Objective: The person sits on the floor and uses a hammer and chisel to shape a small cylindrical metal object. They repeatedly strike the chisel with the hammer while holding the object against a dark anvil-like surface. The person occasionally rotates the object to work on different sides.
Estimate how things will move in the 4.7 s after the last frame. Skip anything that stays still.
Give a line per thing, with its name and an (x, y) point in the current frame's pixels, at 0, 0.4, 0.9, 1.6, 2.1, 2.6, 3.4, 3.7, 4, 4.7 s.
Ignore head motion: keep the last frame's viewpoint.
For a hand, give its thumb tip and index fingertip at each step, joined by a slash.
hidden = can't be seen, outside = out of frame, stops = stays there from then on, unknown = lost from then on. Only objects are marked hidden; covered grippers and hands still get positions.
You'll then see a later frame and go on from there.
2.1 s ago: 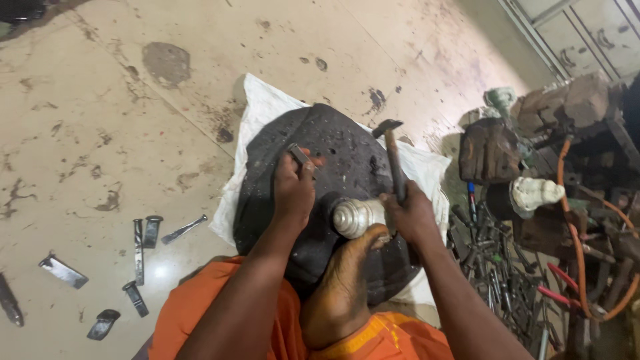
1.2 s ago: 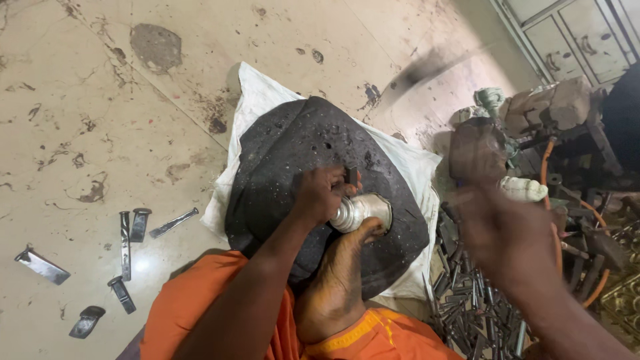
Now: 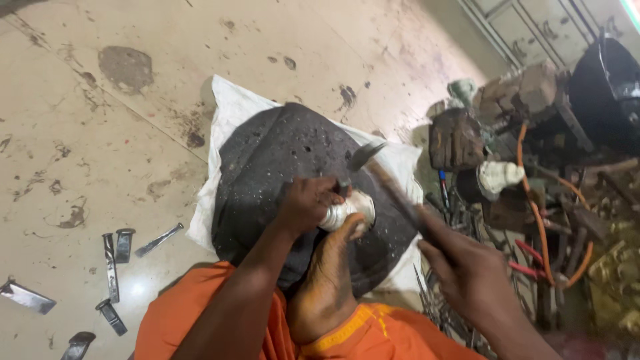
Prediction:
wooden-handled hammer: (402, 202) (437, 213) (456, 263) (392, 260) (463, 249) (552, 201) (467, 257) (392, 211) (384, 183) (367, 166)
short steel chisel: (343, 190) (344, 195) (341, 202) (338, 213) (311, 171) (334, 187) (309, 168) (315, 184) (316, 179) (284, 166)
left hand: (336, 197)/(338, 193) (342, 197)/(338, 194) (337, 210)/(342, 198) (343, 216)/(345, 211) (322, 182)/(325, 177) (333, 194)/(336, 190) (316, 181)/(323, 174) (313, 191)/(323, 184) (320, 186)/(322, 182) (301, 173)/(300, 158)
right hand: (432, 248)/(436, 206) (445, 270)/(457, 235) (424, 287)/(435, 249) (417, 304)/(417, 270) (436, 285)/(466, 259) (505, 258)/(503, 246) (424, 273)/(440, 254) (372, 230)/(376, 211) (362, 203)/(366, 192) (364, 187)/(373, 182)

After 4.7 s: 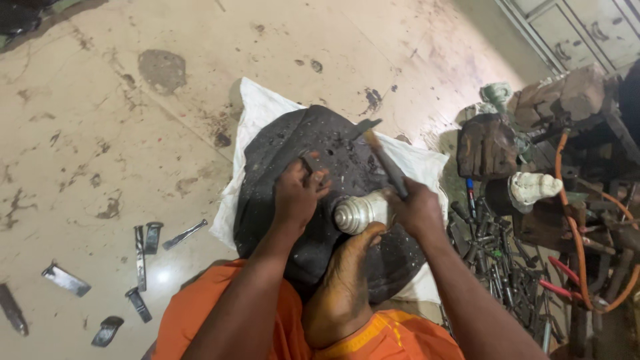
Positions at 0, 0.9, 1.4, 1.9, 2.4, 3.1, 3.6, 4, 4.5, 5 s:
wooden-handled hammer: (390, 170) (407, 182) (575, 144) (427, 233) (472, 229) (479, 272) (411, 277) (505, 251) (407, 244) (454, 287)
short steel chisel: (306, 167) (362, 185) (363, 190) (362, 195) (363, 199) (365, 209) (361, 220) (343, 176) (356, 198) (359, 204)
left hand: (322, 175)/(322, 160) (362, 192)/(363, 183) (357, 194)/(360, 182) (354, 203)/(360, 193) (360, 206)/(362, 197) (369, 220)/(367, 204) (364, 222)/(367, 216) (344, 184)/(351, 177) (358, 206)/(361, 193) (354, 211)/(359, 202)
right hand: (385, 192)/(395, 187) (455, 223)/(449, 182) (510, 255)/(516, 206) (459, 281)/(469, 243) (478, 302)/(500, 267) (467, 317)/(489, 293) (439, 323)/(439, 295) (477, 302)/(510, 272) (437, 295)/(449, 256) (436, 313)/(450, 280)

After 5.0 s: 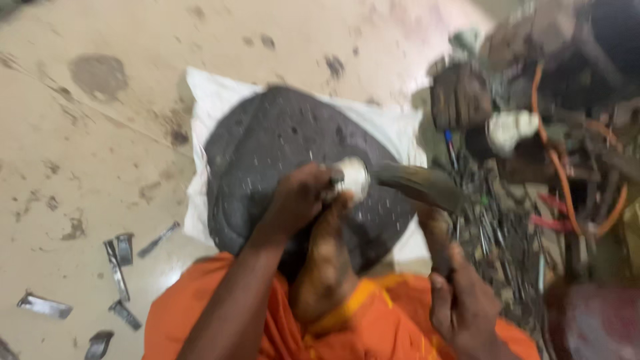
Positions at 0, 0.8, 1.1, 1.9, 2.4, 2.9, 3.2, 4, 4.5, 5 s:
wooden-handled hammer: (438, 242) (385, 157) (358, 143) (414, 148) (572, 96) (394, 179) (558, 167) (416, 205) (549, 198) (399, 198)
short steel chisel: (334, 178) (301, 172) (307, 182) (308, 147) (334, 155) (337, 160) (341, 159) (335, 167) (332, 164) (334, 172)
ridged silver cylindrical ornament: (347, 180) (338, 181) (338, 194) (342, 187) (346, 184) stops
left hand: (331, 186)/(334, 176) (307, 170)/(304, 173) (313, 180)/(307, 177) (320, 157)/(320, 147) (333, 164)/(335, 158) (336, 168)/(334, 159) (340, 175)/(340, 172) (334, 174)/(334, 163) (335, 171)/(324, 167) (338, 179)/(326, 176)
right hand: (425, 269)/(433, 236) (357, 182)/(373, 179) (353, 172)/(370, 163) (412, 181)/(416, 168) (501, 161)/(510, 124) (449, 200)/(456, 152) (464, 215)/(476, 174) (442, 244)/(458, 209) (435, 233)/(439, 195) (427, 247)/(429, 212)

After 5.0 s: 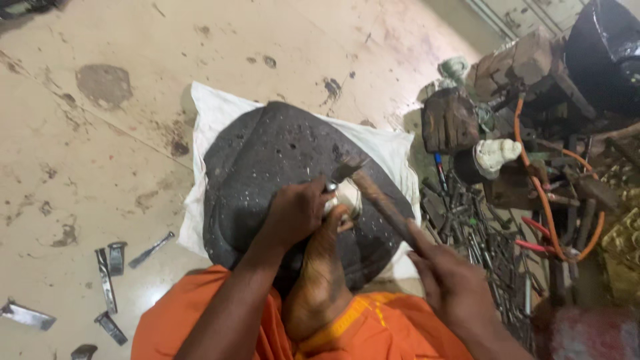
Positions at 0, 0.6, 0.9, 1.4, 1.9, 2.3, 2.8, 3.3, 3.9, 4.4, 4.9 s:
wooden-handled hammer: (392, 215) (404, 240) (418, 255) (453, 231) (518, 170) (484, 220) (392, 247) (428, 212) (382, 159) (343, 147) (344, 142)
short steel chisel: (329, 188) (333, 195) (333, 201) (313, 183) (329, 173) (332, 187) (333, 206) (278, 169) (302, 174) (291, 181) (300, 183)
left hand: (333, 195)/(322, 192) (338, 204)/(331, 195) (339, 207)/(329, 197) (314, 188)/(317, 176) (330, 184)/(322, 183) (333, 196)/(326, 191) (333, 209)/(331, 195) (286, 175)/(290, 170) (308, 181)/(302, 182) (305, 183)/(302, 186) (307, 189)/(296, 178)
right hand: (419, 264)/(421, 230) (433, 273)/(436, 245) (424, 276)/(429, 250) (440, 268)/(460, 241) (480, 238)/(497, 199) (441, 261)/(444, 231) (413, 283)/(420, 261) (405, 242)/(409, 230) (357, 188)/(369, 186) (345, 178)/(353, 164) (347, 174)/(356, 167)

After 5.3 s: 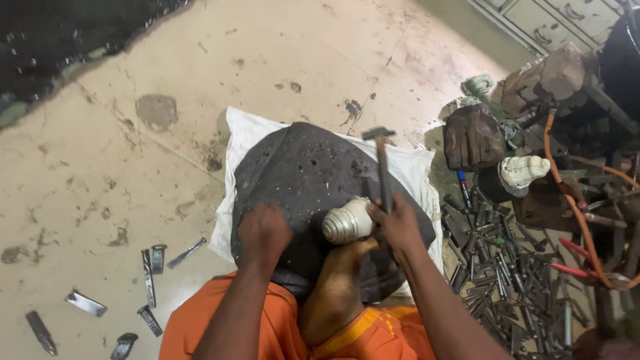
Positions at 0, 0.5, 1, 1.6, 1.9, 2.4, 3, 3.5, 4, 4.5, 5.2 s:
wooden-handled hammer: (384, 182) (374, 288) (355, 298) (431, 323) (431, 334) stops
short steel chisel: (301, 208) (275, 224) stops
ridged silver cylindrical ornament: (349, 221) (351, 218) (294, 213) outside outside outside outside outside outside outside outside
left hand: (280, 216)/(274, 211) (356, 239)/(351, 189) (306, 198)/(284, 186) (361, 340)/(390, 319) outside/(380, 358) outside outside outside outside outside outside
right hand: (371, 211)/(378, 209) (392, 306)/(379, 294) (376, 297)/(368, 279) outside outside outside outside outside outside outside outside

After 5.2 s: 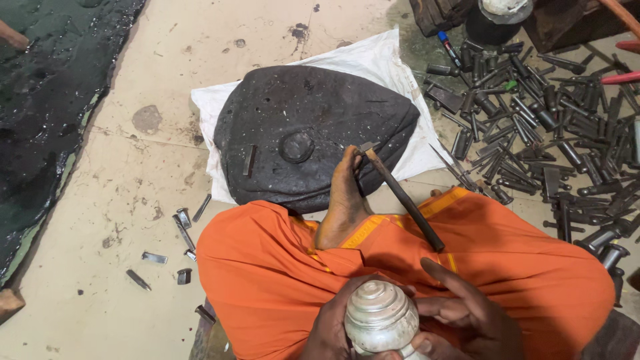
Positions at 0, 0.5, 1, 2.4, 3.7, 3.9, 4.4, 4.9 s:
ridged silver cylindrical ornament: (381, 319) (379, 324) (376, 329) (363, 315) (413, 279) (413, 273) (401, 268) (392, 261)
left hand: (393, 357)/(389, 286) (364, 289)/(399, 277) (379, 261)/(415, 264) (351, 147)/(369, 154) (388, 310)/(397, 245) (389, 297)/(389, 244) (377, 287)/(369, 237) (361, 270)/(361, 237)
right hand: (421, 338)/(433, 268) (444, 341)/(443, 277) (449, 340)/(433, 287) (438, 306)/(437, 243) (417, 289)/(421, 224) (417, 288)/(421, 222) (421, 283)/(429, 216) (415, 273)/(419, 213)

